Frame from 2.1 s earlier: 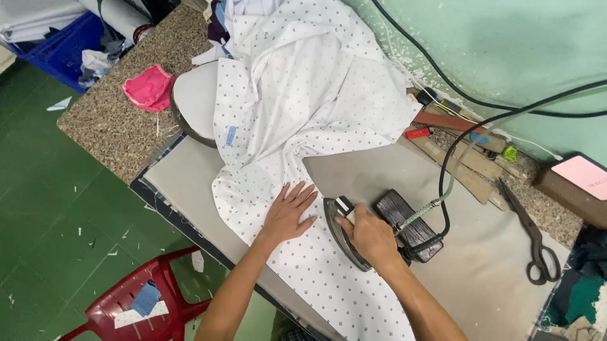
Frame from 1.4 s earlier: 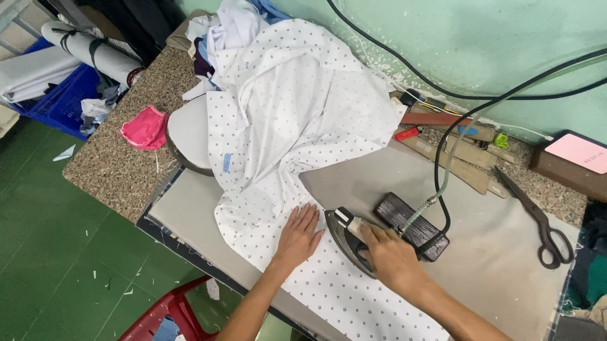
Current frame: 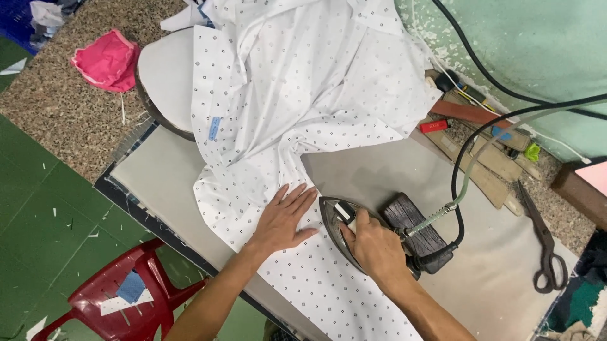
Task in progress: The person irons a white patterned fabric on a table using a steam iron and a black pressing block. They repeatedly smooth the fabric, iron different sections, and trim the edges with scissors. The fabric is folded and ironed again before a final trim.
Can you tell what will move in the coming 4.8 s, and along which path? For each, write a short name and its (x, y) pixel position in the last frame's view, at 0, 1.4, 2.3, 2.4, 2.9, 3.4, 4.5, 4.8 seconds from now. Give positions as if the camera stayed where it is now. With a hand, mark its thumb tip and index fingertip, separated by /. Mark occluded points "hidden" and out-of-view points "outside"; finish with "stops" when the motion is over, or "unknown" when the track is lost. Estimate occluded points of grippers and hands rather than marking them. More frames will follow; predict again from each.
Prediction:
steam iron: (358, 235) (351, 228) (351, 231) (351, 231) (350, 233) (311, 216) (319, 223) (319, 224)
black pressing block: (416, 233) (446, 281) (412, 328) stops
left hand: (318, 229)/(315, 192) outside/(469, 307) (414, 340)/(408, 324) (368, 285)/(363, 265) (305, 237)/(280, 211) (289, 246)/(259, 225) (237, 283)/(213, 269) (236, 284)/(210, 271)
right hand: (340, 226)/(363, 225) (335, 211)/(353, 211) (336, 214)/(353, 214) (335, 212)/(354, 213) (332, 218)/(352, 217) (290, 229)/(302, 211) (300, 230)/(314, 205) (300, 231)/(315, 204)

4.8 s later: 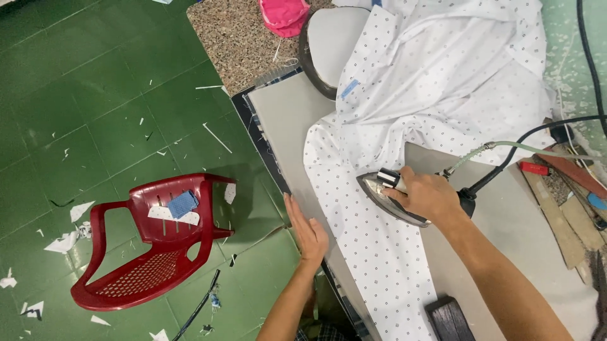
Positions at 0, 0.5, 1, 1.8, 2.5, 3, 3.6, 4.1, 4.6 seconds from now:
steam iron: (406, 197) (408, 196) (412, 195) (410, 195) (407, 196) (416, 198) (427, 201) (490, 259) (509, 272)
black pressing block: (451, 324) (451, 324) (451, 324) (451, 324) (459, 338) (462, 339) outside (425, 289) (419, 217)
left hand: (311, 218)/(293, 198) (313, 214)/(296, 196) (314, 213)/(299, 196) (334, 221)/(317, 201) outside outside outside (412, 308)/(437, 287) (401, 228)/(432, 222)
right hand: (388, 195)/(407, 181) (387, 195)/(406, 182) (390, 194)/(406, 184) (389, 193)/(404, 182) (387, 188)/(405, 182) (396, 188)/(415, 183) (409, 190)/(426, 186) (495, 240)/(513, 243) (512, 298)/(535, 280)

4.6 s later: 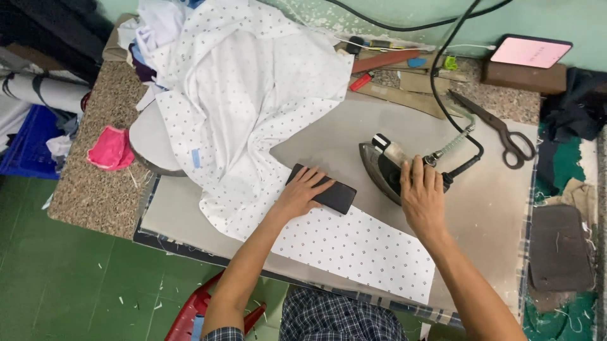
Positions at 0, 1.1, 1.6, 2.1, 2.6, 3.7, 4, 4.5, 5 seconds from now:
steam iron: (395, 170) (393, 170) (393, 170) (393, 170) (390, 169) (370, 207) (394, 220) (402, 227) (399, 225)
black pressing block: (322, 189) (293, 188) stops
left hand: (322, 206)/(334, 182) (306, 196)/(294, 178) (306, 196)/(294, 180) (383, 241)/(369, 216) (448, 270)/(427, 241) (444, 268)/(431, 239) (469, 280)/(453, 251) (477, 287)/(451, 260) (472, 279)/(453, 260)
right hand: (410, 186)/(405, 164) (408, 182)/(405, 162) (409, 182)/(406, 163) (405, 181)/(402, 161) (383, 163)/(395, 153) (347, 199)/(363, 193) (370, 214)/(385, 206) (380, 218)/(395, 211) (375, 219)/(391, 207)

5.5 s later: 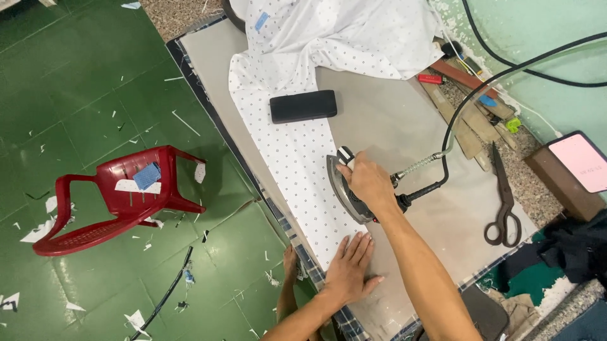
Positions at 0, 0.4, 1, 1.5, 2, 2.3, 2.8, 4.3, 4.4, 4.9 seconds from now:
steam iron: (355, 187) (358, 205) (369, 232) (372, 240) (372, 241) (372, 240) (370, 237) (371, 246) (372, 248) (380, 261)
left hand: (383, 277)/(373, 242) (383, 293)/(380, 262) (347, 243)/(331, 219) (332, 241)/(318, 221) (330, 241)/(318, 222) stops
right hand: (339, 165)/(360, 168) (341, 181)/(362, 186) (355, 213)/(370, 217) (359, 222)/(372, 222) (360, 223)/(372, 223) (360, 223)/(373, 223) (358, 220)/(371, 222) (362, 230)/(371, 231) (365, 232)/(373, 233) (372, 246)/(379, 245)

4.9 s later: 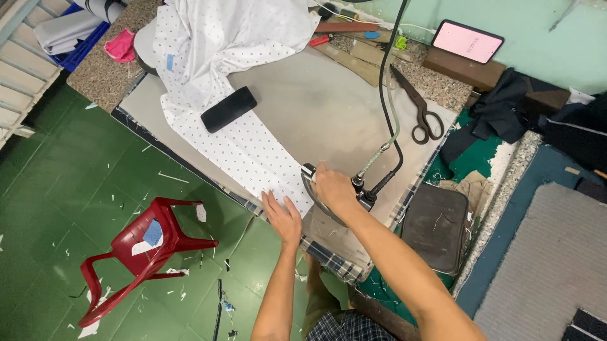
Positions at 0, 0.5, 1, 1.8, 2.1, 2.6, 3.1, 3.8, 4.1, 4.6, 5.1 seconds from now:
steam iron: (328, 193) (329, 192) (333, 181) (357, 170) (355, 168) (354, 165) (351, 162) (202, 138) (187, 135) (203, 138) (198, 131)
black pressing block: (229, 110) (229, 110) (234, 102) (309, 178) (270, 139) (286, 157) (305, 188) (311, 192) (314, 191) (312, 183) (297, 176)
left hand: (286, 197)/(271, 191) (273, 185)/(261, 175) (236, 111)/(223, 93) (300, 187)/(318, 179) (261, 148)/(280, 133) (283, 171)/(297, 150) (300, 201)/(313, 183) (315, 207)/(320, 187) (316, 200)/(323, 184) (313, 192)/(310, 183) (294, 183)/(298, 166)
right hand: (314, 184)/(322, 181) (309, 183)/(322, 183) (313, 175)/(331, 176) (356, 202)/(361, 178) (357, 198)/(357, 175) (357, 194)/(360, 176) (345, 142)/(356, 148) (182, 132)/(201, 126) (167, 129)/(186, 122) (183, 127)/(202, 123) (181, 124)/(194, 112)

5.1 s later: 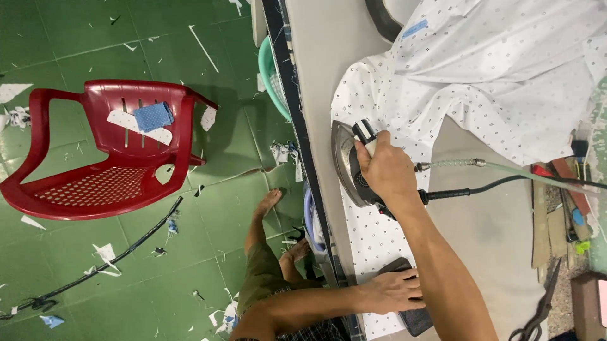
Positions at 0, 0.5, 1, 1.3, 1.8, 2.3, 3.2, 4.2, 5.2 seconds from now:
steam iron: (362, 164) (353, 155) (350, 163) (350, 160) (361, 169) (376, 256) (378, 279) (454, 259) outside
black pressing block: (408, 296) (404, 297) (402, 300) (400, 297) (275, 156) (347, 162) (343, 158) (383, 194) (418, 212)
left hand: (399, 298)/(425, 301) (399, 302)/(417, 303) (394, 295)/(394, 303) (391, 293)/(397, 306) (270, 160)/(279, 136) (334, 180)/(368, 176) (339, 177)/(358, 159) (381, 213)/(398, 197) (414, 229)/(428, 211)
right hand: (358, 145)/(382, 141) (348, 129)/(368, 132) (344, 142)/(366, 146) (345, 138)/(368, 133) (349, 152)/(362, 155) (353, 249)/(367, 252) (364, 270)/(373, 271) (463, 245)/(465, 251) outside

